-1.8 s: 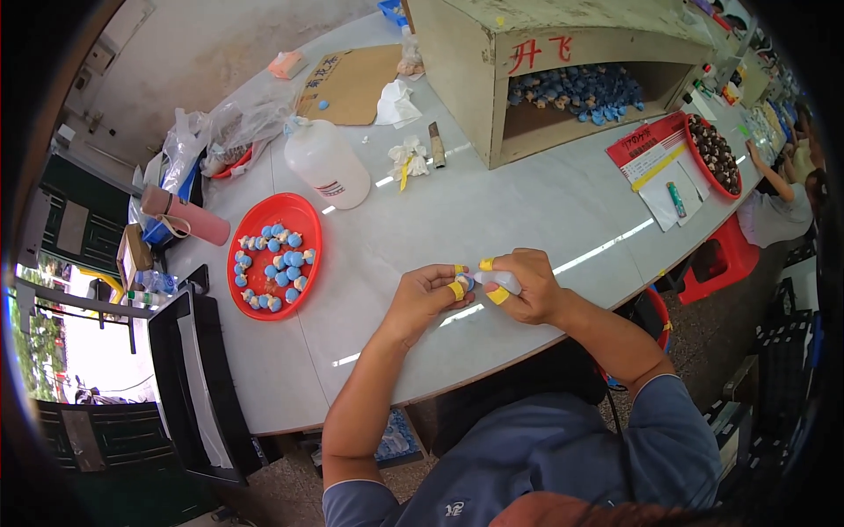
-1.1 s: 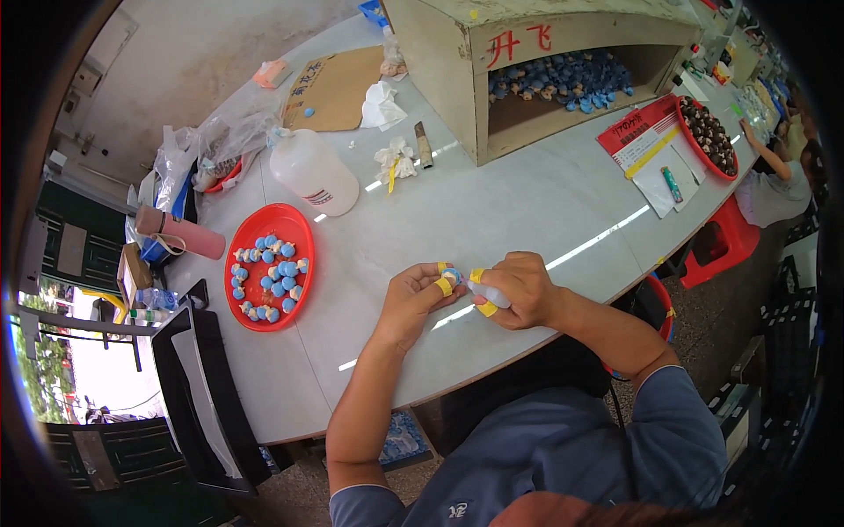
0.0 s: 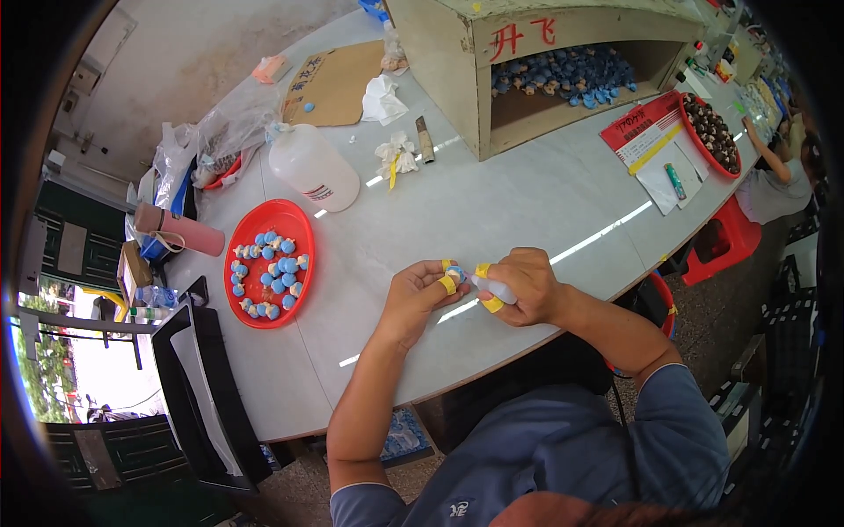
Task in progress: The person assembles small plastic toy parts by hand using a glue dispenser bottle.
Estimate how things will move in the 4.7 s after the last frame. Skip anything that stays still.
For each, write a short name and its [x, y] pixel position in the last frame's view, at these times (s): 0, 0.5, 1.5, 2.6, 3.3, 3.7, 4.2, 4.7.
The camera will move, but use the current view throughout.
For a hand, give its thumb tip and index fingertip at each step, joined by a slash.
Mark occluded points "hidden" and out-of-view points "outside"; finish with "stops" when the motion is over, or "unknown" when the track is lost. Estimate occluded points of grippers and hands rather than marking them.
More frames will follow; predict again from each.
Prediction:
small translucent glue bottle: [494, 290] [493, 287] [667, 216] [704, 200] stops
blue and beige toy figure: [454, 274] [456, 276] [430, 270] [441, 263] [442, 257] [435, 253] [442, 252] [443, 254]
small blue toy part: hidden hidden hidden hidden [459, 259] [443, 251] [450, 247] [451, 251]
left hand: [453, 275]/[457, 265] [454, 276]/[459, 266] [432, 271]/[432, 261] [441, 266]/[439, 251] [446, 259]/[441, 248] stops
right hand: [482, 291]/[488, 275] [481, 289]/[486, 273] [655, 214]/[662, 207] [600, 111]/[596, 93] [467, 251]/[453, 249] [449, 252]/[442, 240] [454, 248]/[447, 232] [457, 251]/[449, 240]

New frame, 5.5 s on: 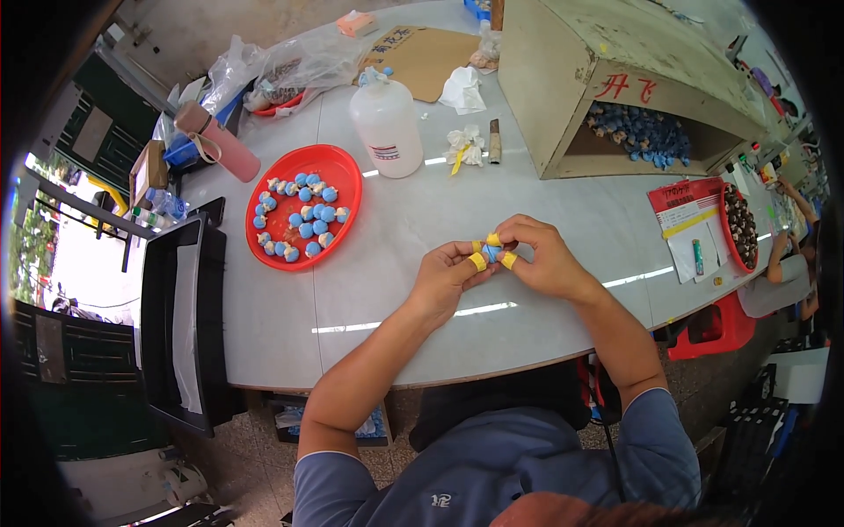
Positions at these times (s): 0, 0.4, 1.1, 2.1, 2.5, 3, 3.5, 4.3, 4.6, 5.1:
small blue toy part: [493, 252] [495, 252] [483, 252] [482, 246] [482, 243] [481, 239] [481, 248] [482, 254] stops
left hand: [483, 255]/[485, 247] [486, 256]/[486, 248] [472, 245]/[481, 253] [478, 256]/[483, 257] [476, 241]/[476, 241] [471, 243]/[470, 235] [474, 253]/[475, 244] stops
right hand: [506, 253]/[499, 242] [505, 256]/[497, 242] [479, 258]/[491, 250] [490, 249]/[498, 260] [493, 230]/[496, 245] [493, 239]/[485, 233] [493, 248]/[487, 243] stops

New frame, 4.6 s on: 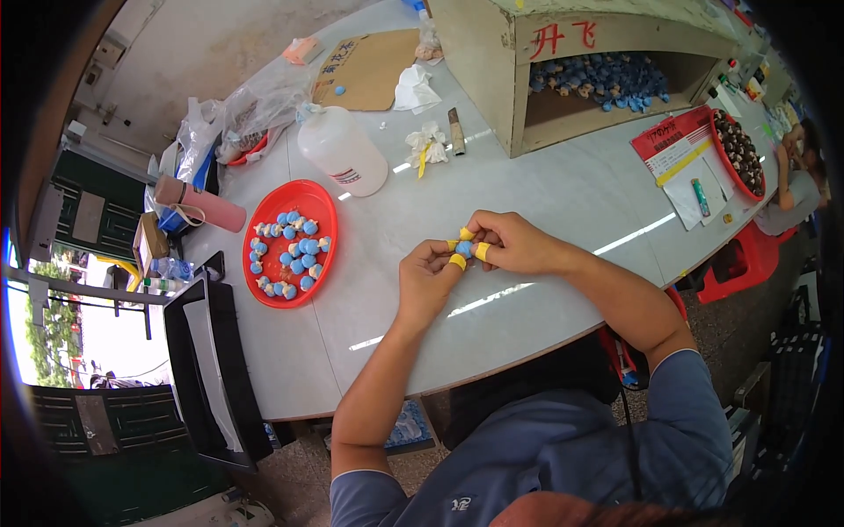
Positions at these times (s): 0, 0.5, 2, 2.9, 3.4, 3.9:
left hand: [461, 256]/[457, 247] [461, 256]/[460, 249] [460, 249]/[460, 242] [337, 234]/[354, 218] [413, 229]/[424, 221] [432, 235]/[438, 225]
right hand: [476, 248]/[472, 240] [476, 248]/[474, 244] [476, 244]/[474, 245] [500, 186]/[494, 173] [533, 126]/[528, 110] [536, 125]/[530, 103]

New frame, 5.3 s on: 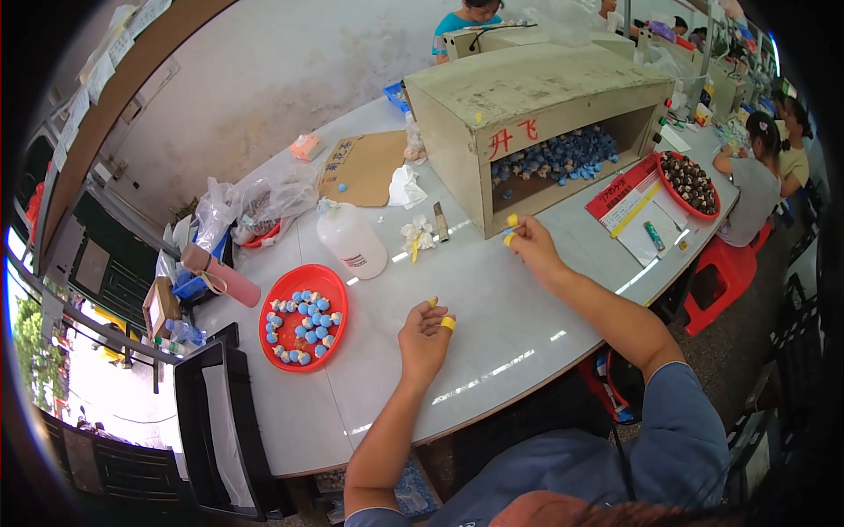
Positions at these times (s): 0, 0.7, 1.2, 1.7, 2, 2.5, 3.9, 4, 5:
small translucent glue bottle: [682, 244] [682, 244] [686, 248] [509, 282] [490, 301] [499, 316] [494, 333] stops
blue and beige toy figure: hidden [447, 318] [455, 328] [463, 325] [461, 324] [471, 333] stops
left hand: [454, 317]/[439, 300] [449, 315]/[448, 307] [461, 329]/[460, 317] [465, 325]/[464, 317] [461, 322]/[463, 314] [473, 334]/[474, 325] [465, 329]/[467, 323] stops
right hand: [508, 237]/[509, 223] [594, 291]/[612, 268] [677, 239]/[696, 242] [511, 289]/[506, 271] [483, 311]/[480, 291] [491, 322]/[492, 308] [486, 337]/[485, 323] stops

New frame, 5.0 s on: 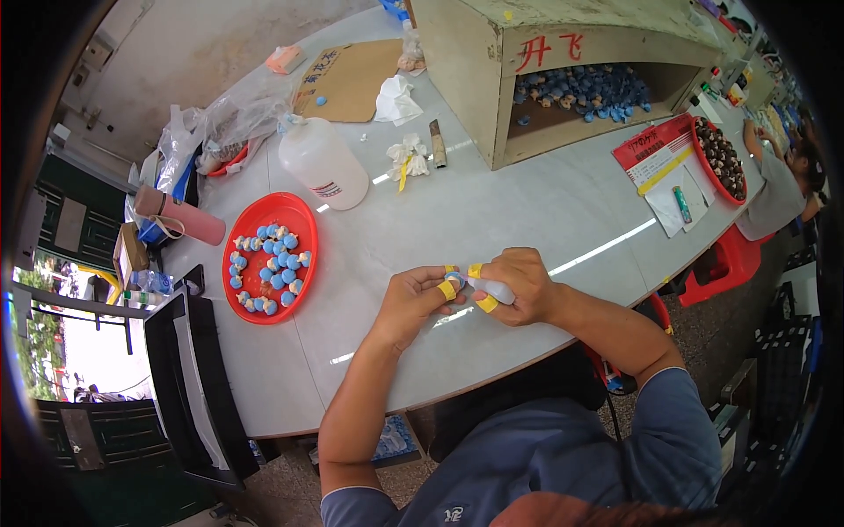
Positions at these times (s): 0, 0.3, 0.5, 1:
small translucent glue bottle: [493, 290] [493, 291] [495, 291] [548, 241]
blue and beige toy figure: [455, 281] [453, 280] [451, 280] [440, 272]
right hand: [478, 292]/[482, 277] [476, 294]/[481, 277] [480, 293]/[484, 275] [542, 251]/[544, 227]

